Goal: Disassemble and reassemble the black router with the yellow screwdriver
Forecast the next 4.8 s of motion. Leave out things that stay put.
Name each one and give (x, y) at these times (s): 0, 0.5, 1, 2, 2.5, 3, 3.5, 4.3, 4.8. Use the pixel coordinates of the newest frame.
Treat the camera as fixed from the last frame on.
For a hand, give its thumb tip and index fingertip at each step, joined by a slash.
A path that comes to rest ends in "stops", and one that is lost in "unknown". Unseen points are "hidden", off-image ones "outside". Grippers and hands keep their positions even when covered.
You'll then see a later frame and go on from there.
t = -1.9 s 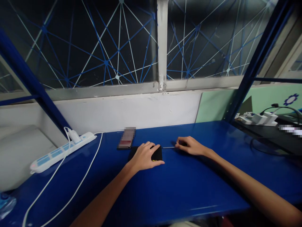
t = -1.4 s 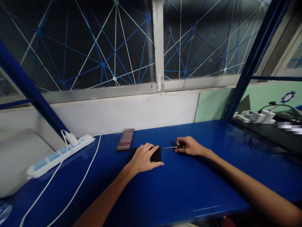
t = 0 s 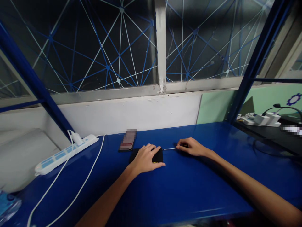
yellow and black screwdriver: (178, 148) (178, 148) (178, 148) (179, 149) (179, 149) (180, 148) (181, 148) (180, 147) (184, 142)
left hand: (165, 165)/(162, 148) (166, 165)/(162, 148) (165, 166)/(162, 148) (166, 166)/(162, 148) (166, 166)/(165, 148) (170, 172)/(168, 153) (171, 172)/(170, 153) (170, 166)/(169, 152) (167, 165)/(166, 144)
right hand: (177, 148)/(179, 150) (178, 153)/(182, 149) (177, 148)/(180, 149) (177, 148)/(182, 151) (178, 154)/(183, 149) (179, 153)/(184, 148) (180, 153)/(186, 149) (180, 152)/(186, 148) (183, 145)/(189, 145)

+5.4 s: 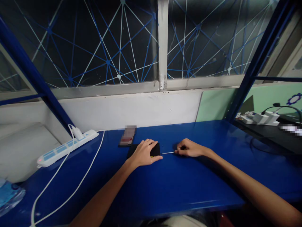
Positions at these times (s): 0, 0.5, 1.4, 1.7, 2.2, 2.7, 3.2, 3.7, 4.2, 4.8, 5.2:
left hand: (163, 158)/(158, 142) (163, 158)/(159, 143) (161, 158)/(159, 143) (162, 158)/(159, 143) (162, 158)/(160, 143) (161, 157)/(159, 143) (161, 157)/(159, 142) (162, 157)/(159, 143) (162, 157)/(159, 142) (160, 157)/(164, 144) (160, 156)/(166, 145)

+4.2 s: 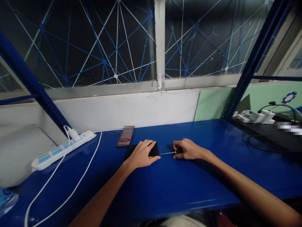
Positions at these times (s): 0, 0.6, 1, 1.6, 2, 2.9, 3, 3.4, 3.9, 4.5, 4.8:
left hand: (160, 158)/(157, 143) (158, 157)/(162, 144) (158, 157)/(164, 145) (160, 157)/(161, 154) stops
right hand: (174, 158)/(178, 153) (174, 153)/(177, 156) (174, 158)/(178, 154) (176, 157)/(179, 153) (175, 155)/(177, 152) (174, 151)/(176, 152) (175, 152)/(176, 152) (177, 155)/(178, 150) (173, 151)/(179, 151) (175, 157)/(177, 152) (176, 155)/(179, 153)

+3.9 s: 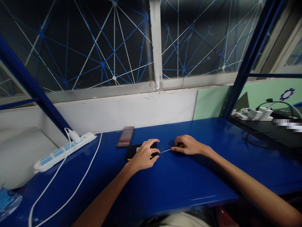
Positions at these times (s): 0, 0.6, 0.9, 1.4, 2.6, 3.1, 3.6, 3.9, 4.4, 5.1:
black router: (142, 151) (142, 152) (142, 152) (141, 152) (150, 153) (150, 157) (153, 159) (153, 154) (149, 150) (149, 150)
yellow and black screwdriver: (174, 148) (174, 150) (175, 150) (179, 141) (183, 136) (182, 137) (182, 138) (181, 135) (181, 146) (180, 146)
left hand: (158, 156)/(161, 155) (159, 156)/(161, 155) (159, 154)/(161, 155) (161, 152)/(161, 140) (161, 155)/(163, 143) (157, 146)/(151, 136) (141, 155)/(160, 147) (144, 157)/(157, 145) (143, 155)/(151, 141) (146, 157)/(152, 141)
right hand: (172, 150)/(178, 149) (175, 156)/(176, 151) (175, 154)/(178, 152) (178, 145)/(183, 146) (181, 140)/(186, 141) (180, 142)/(185, 142) (180, 141)/(186, 143) (178, 137)/(189, 141) (177, 146)/(191, 146) (178, 146)/(191, 148)

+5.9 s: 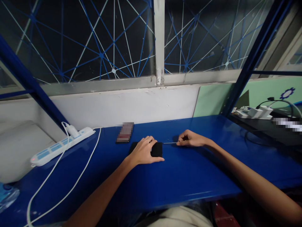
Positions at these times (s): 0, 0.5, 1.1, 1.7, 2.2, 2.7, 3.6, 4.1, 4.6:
right hand: (177, 145)/(183, 148) (175, 142)/(183, 147) (176, 140)/(179, 144) (177, 147)/(180, 142) (178, 146)/(180, 145) (178, 146)/(180, 143) stops

